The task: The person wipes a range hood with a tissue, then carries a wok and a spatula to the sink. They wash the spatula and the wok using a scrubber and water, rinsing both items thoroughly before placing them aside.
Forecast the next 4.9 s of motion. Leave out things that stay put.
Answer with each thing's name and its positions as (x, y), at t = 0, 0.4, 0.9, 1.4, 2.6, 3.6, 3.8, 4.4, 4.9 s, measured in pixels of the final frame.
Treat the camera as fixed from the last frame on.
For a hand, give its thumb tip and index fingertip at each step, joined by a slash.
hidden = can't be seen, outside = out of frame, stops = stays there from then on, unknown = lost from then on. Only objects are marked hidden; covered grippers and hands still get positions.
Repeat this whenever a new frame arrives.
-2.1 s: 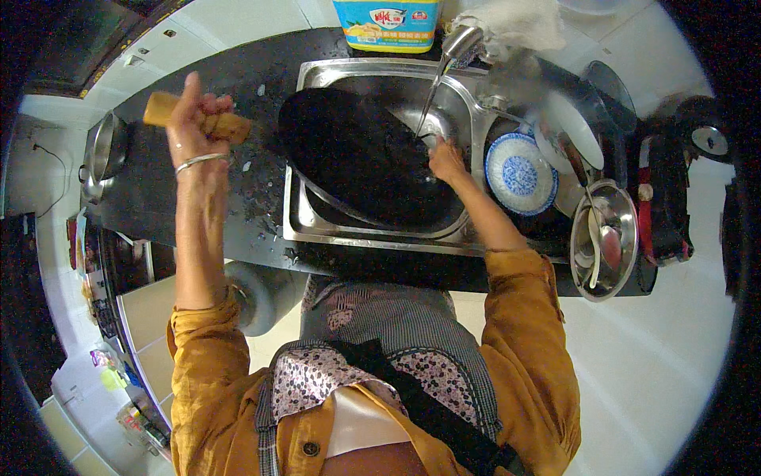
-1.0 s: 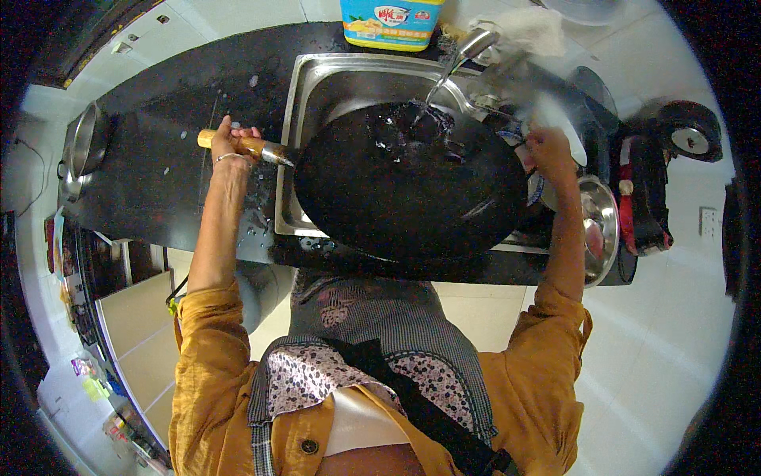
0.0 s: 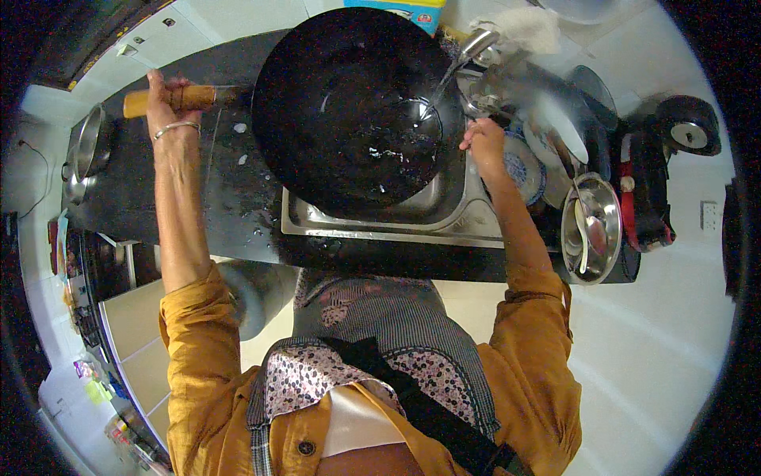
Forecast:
black wok with wooden handle: (357, 111) (328, 124) (317, 125) (398, 141) (561, 187) (489, 198) (436, 184) (366, 111) (384, 109)
left hand: (156, 72)/(170, 84) (145, 34)/(153, 47) (119, 57)/(134, 65) (227, 98)/(233, 107) (434, 96)/(448, 109) (323, 138)/(334, 129) (270, 137)/(271, 129) (202, 105)/(198, 101) (206, 113)/(203, 110)
right hand: (470, 121)/(469, 125) (428, 123)/(424, 126) (417, 116)/(415, 120) (526, 116)/(521, 109) unknown

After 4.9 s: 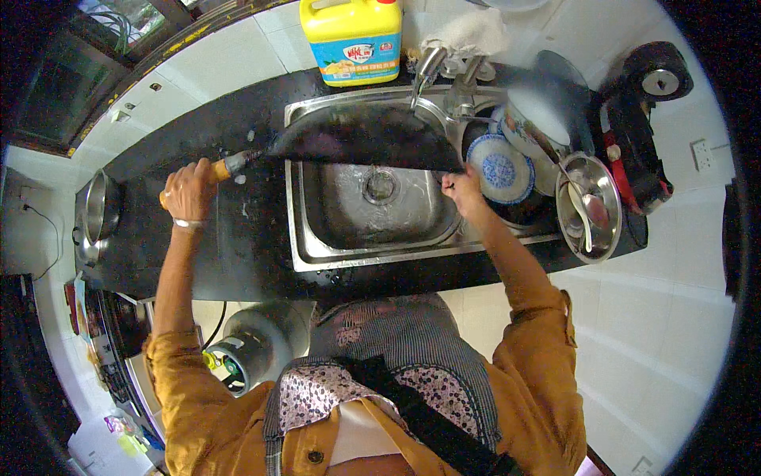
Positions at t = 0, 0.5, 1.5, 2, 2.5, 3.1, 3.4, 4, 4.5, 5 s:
black wok with wooden handle: (366, 140) (370, 166) (384, 144) (386, 151) (416, 158) (369, 157) (344, 163) (275, 154) (267, 148) (257, 148)
left hand: (207, 170)/(204, 167) (214, 151)/(212, 152) (292, 41)/(295, 43) (254, 71)/(258, 65) (299, 44)/(308, 38) (171, 156)/(171, 145) (180, 227)/(175, 222) (207, 285)/(196, 277) (244, 296)/(235, 293) (253, 296)/(245, 297)
right hand: (451, 168)/(452, 163) (447, 186)/(455, 167) (407, 196)/(405, 197) (414, 209)/(415, 210) (421, 212)/(423, 209) (423, 200)/(434, 187) (435, 176)/(443, 160) (409, 104)/(403, 103) (540, 150)/(549, 131) (563, 134)/(572, 114)

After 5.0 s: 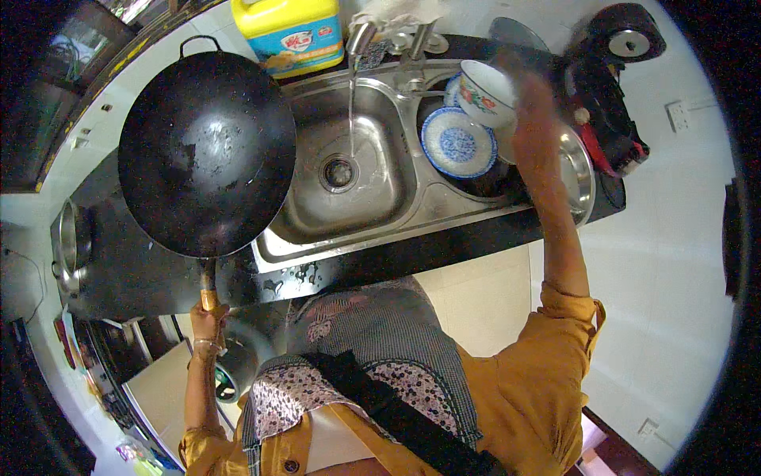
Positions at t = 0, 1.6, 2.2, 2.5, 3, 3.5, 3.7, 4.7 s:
black wok with wooden handle: (207, 155) (207, 167) (215, 164) (208, 170) stops
metal spatula with dark handle: hidden (356, 151) (363, 159) (341, 145) (350, 126) (379, 132) (389, 139) (395, 133)
left hand: (224, 304)/(217, 307) (227, 318)/(222, 317) (228, 315)/(222, 315) (227, 320)/(220, 319) stops
right hand: (521, 98)/(528, 76) (361, 141)/(363, 142) (391, 184)/(390, 169) (367, 152)/(369, 143) (380, 114)/(384, 116) (437, 133)/(432, 126) (451, 149)/(443, 139) (488, 169)/(462, 149)

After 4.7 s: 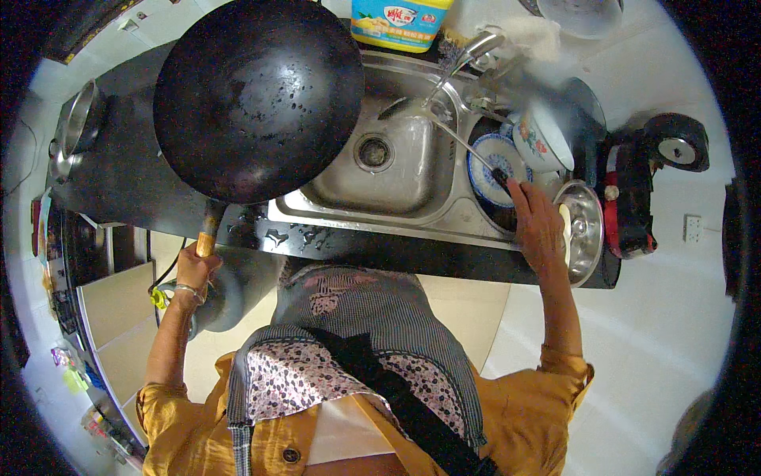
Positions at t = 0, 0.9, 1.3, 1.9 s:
black wok with wooden handle: (258, 100) (248, 105) (240, 112) (258, 89)
metal spatula with dark handle: (459, 140) (461, 104) (461, 101) (454, 149)
left hand: (218, 256)/(213, 254) (221, 274)/(215, 270) (228, 277)/(222, 276) (233, 259)/(220, 257)
right hand: (527, 207)/(515, 181) (512, 138)/(506, 116) (514, 138)/(509, 116) (532, 180)/(515, 161)

